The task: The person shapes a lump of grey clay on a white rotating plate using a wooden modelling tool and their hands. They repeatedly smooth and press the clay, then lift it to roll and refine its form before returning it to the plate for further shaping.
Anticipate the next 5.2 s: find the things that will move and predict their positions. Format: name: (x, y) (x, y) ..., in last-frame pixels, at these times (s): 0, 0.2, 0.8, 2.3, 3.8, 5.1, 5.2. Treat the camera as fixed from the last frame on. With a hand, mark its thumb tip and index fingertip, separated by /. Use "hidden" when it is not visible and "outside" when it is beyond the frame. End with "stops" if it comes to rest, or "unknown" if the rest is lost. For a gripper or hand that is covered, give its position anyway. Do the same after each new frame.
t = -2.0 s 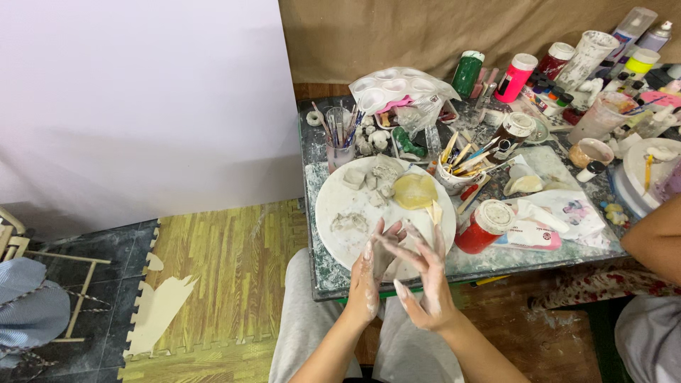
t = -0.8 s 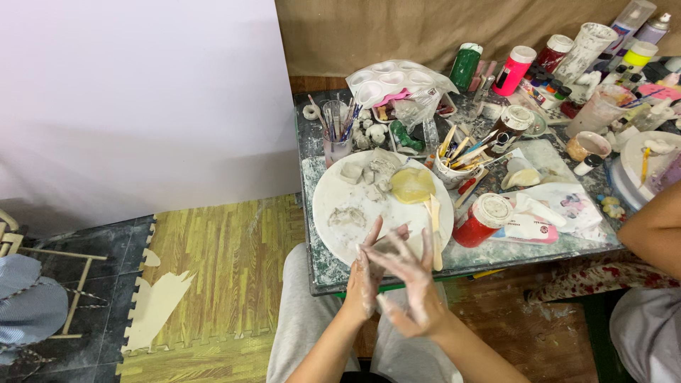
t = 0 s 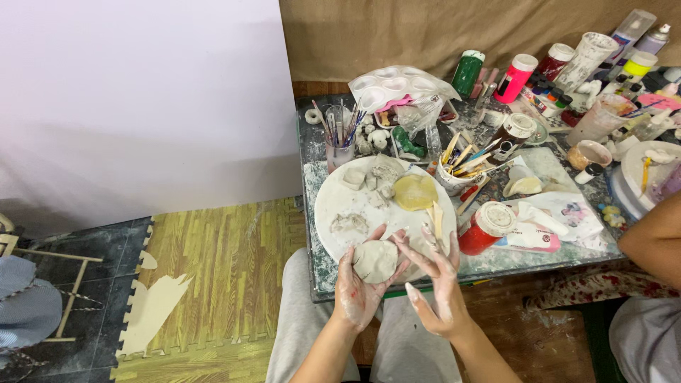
left hand: (348, 244)/(385, 227) (347, 243)/(385, 226) (345, 239)/(384, 225) (346, 237)/(384, 221) (346, 238)/(381, 219) (346, 243)/(377, 219) (344, 241)/(374, 218)
right hand: (410, 283)/(429, 247) (410, 286)/(432, 248) (410, 291)/(416, 259) (395, 294)/(404, 251) (396, 294)/(412, 260) (383, 298)/(420, 250) (383, 301)/(418, 254)

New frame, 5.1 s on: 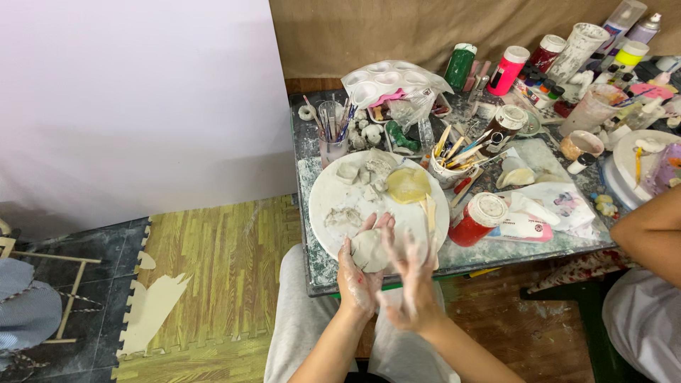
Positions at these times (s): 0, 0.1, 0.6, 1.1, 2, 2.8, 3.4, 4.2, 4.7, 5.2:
left hand: (343, 238)/(372, 214) (340, 237)/(370, 212) (342, 235)/(372, 213) (352, 232)/(378, 214) (363, 232)/(378, 209) (361, 234)/(378, 214) (359, 231)/(385, 222) (351, 217)/(387, 222) (372, 248)/(367, 224) (348, 256)/(348, 229)
right hand: (379, 291)/(414, 243) (380, 294)/(413, 247) (399, 278)/(433, 236) (403, 263)/(427, 224) (400, 262)/(423, 223) (396, 264)/(413, 233) (391, 288)/(407, 235) (387, 278)/(414, 234) (391, 270)/(426, 226) (411, 265)/(428, 237)

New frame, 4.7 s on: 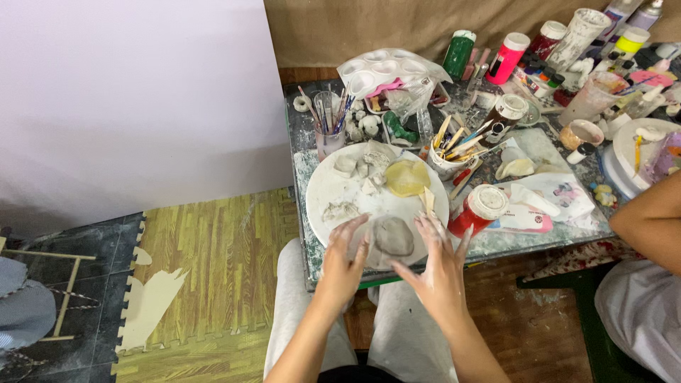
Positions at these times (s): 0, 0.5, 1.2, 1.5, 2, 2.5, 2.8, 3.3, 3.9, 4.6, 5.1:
flattened grey clay disc: (393, 236) (393, 236) (393, 236) (393, 236) (393, 236) (372, 239) (374, 238) (377, 235) (377, 235) (377, 235) (380, 230)
flat wooden modelling tool: (430, 209) (430, 209) (409, 246) (445, 239) (430, 258) (407, 269) (403, 273) (451, 262) (423, 268) (432, 248) (429, 226)
left hand: (370, 241)/(365, 217) (346, 249)/(346, 223) (365, 250)/(354, 215) (355, 244)/(339, 213) (357, 242)/(346, 214) (356, 243)/(344, 220) (358, 241)/(343, 220) (354, 270)/(347, 238) (379, 272)/(351, 239) (380, 262)/(348, 225) (399, 249)/(361, 207)
right hand: (390, 263)/(425, 218) (410, 258)/(427, 229) (402, 277)/(399, 263) (441, 240)/(447, 234) (423, 258)/(422, 252) (398, 270)/(397, 262) (395, 272)/(394, 265) (443, 257)/(444, 249) (413, 259)/(415, 260) (420, 243)/(424, 243) (418, 230)/(416, 221)

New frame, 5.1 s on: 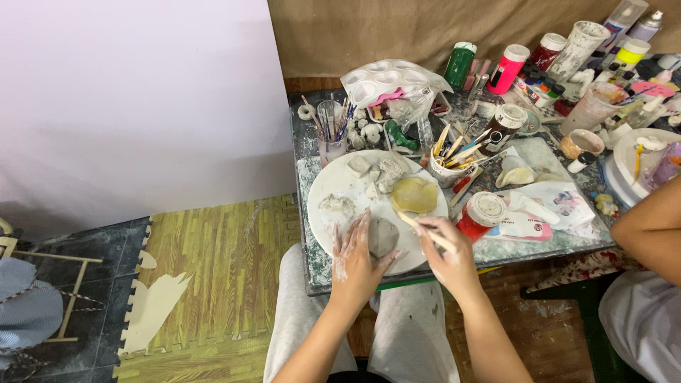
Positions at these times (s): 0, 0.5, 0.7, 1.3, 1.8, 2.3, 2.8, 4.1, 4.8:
flat wooden modelling tool: (429, 232) (436, 228) (434, 215) (447, 215) (435, 211) (430, 205) (433, 207) (443, 226) (434, 221)
left hand: (400, 256)/(362, 213) (394, 251)/(350, 205) (398, 257)/(358, 208) (399, 251)/(370, 205) (402, 249)/(375, 208) (403, 246)/(378, 212) (403, 245)/(377, 214) (399, 256)/(366, 208) (396, 253)/(365, 207)
right hand: (419, 237)/(417, 228) (429, 225)/(428, 222) (454, 227)/(447, 217) (442, 233)/(437, 221) (421, 212)/(423, 213) (412, 209)/(418, 211) (413, 212)/(419, 214) (424, 228)/(425, 227) (416, 231)/(417, 229)

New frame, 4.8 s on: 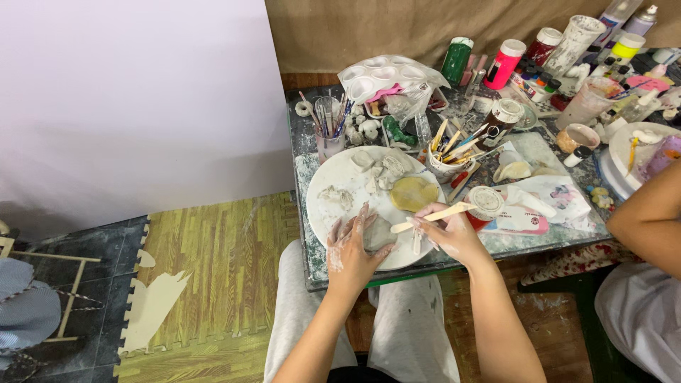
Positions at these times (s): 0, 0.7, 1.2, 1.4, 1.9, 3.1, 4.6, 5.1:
flattened grey clay disc: (378, 234) (380, 235) (389, 234) (392, 233) (398, 231) stops
flat wooden modelling tool: (432, 216) (431, 222) (435, 233) (430, 245) (424, 282) (427, 282) (444, 264) (429, 260)
left hand: (394, 249)/(363, 203) (392, 258)/(366, 211) (395, 264)/(375, 223) (398, 266)/(370, 221) (389, 278)/(370, 228) (388, 279)/(385, 234) stops
right hand: (414, 226)/(415, 225) (414, 227)/(413, 225) (421, 230)/(421, 232) (416, 243)/(419, 245) (403, 265)/(413, 268) (413, 268)/(420, 270) (423, 251)/(427, 256) (417, 250)/(423, 253)

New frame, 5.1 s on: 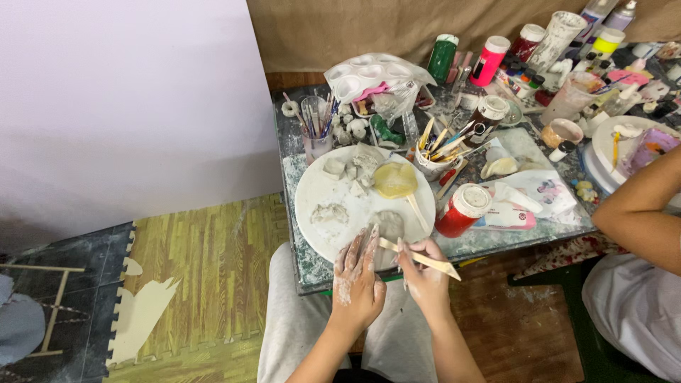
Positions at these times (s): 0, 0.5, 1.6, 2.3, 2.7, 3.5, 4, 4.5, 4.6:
flat wooden modelling tool: (420, 259) (430, 262) (425, 243) (435, 246) (421, 250) (416, 228) (415, 222) (420, 210) (418, 212)
left hand: (376, 280)/(373, 233) (371, 281)/(364, 233) (394, 269)/(356, 222) (398, 268)/(355, 223) (399, 267)/(358, 227) (402, 267)/(358, 224) (400, 266)/(349, 223) (397, 262)/(353, 215) (391, 255)/(355, 212)
right hand: (408, 249)/(415, 251) (414, 255)/(416, 257) (412, 242)/(410, 240) (408, 242)/(415, 244) (402, 244)/(408, 247) (400, 225)/(405, 227) (399, 220)/(405, 219) (404, 208)/(413, 216) (401, 209)/(409, 216)

